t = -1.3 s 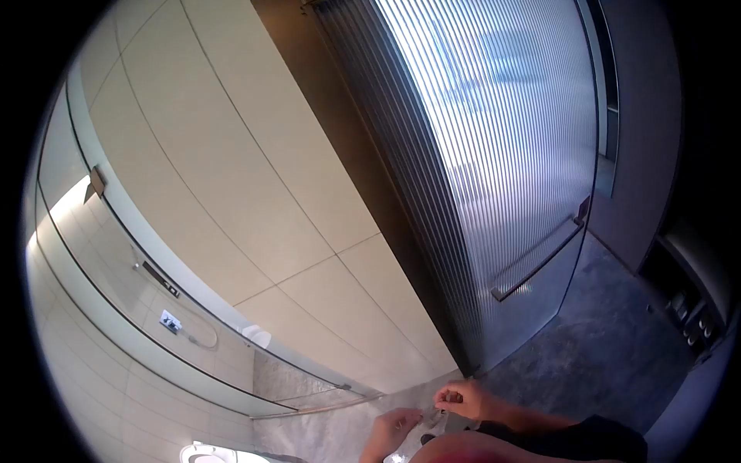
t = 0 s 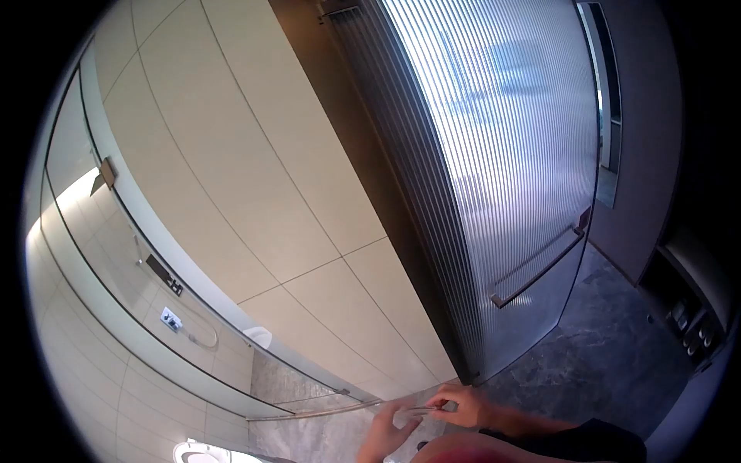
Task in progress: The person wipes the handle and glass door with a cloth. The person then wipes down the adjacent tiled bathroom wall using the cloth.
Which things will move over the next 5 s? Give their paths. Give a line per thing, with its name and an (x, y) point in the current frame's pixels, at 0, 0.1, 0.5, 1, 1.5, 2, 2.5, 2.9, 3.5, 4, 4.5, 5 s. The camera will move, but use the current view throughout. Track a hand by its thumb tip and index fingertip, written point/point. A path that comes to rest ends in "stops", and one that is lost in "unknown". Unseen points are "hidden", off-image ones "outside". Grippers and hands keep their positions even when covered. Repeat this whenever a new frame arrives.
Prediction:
thin gray cloth: (419, 414) (419, 414) (420, 417) (425, 418) (418, 413) (406, 407) (403, 409) (409, 399) (417, 400) (421, 407) (418, 406) (430, 404)
left hand: (419, 417)/(409, 403) (424, 418)/(415, 402) (425, 419)/(416, 408) (425, 418)/(422, 412) (402, 404)/(399, 402) (371, 397)/(367, 395) (361, 397)/(359, 392) (364, 395)/(364, 394) (371, 397)/(369, 399) (407, 404)/(396, 398) (418, 405)/(409, 396) (417, 399)/(415, 394)
right hand: (433, 417)/(427, 405) (431, 419)/(425, 407) (432, 419)/(428, 408) (434, 415)/(430, 405) (435, 419)/(428, 412) (440, 418)/(435, 410) (443, 408)/(439, 401) (450, 382)/(448, 380) (459, 371)/(458, 369) (433, 395)/(441, 388) (428, 407)/(425, 389) (437, 395)/(441, 385)

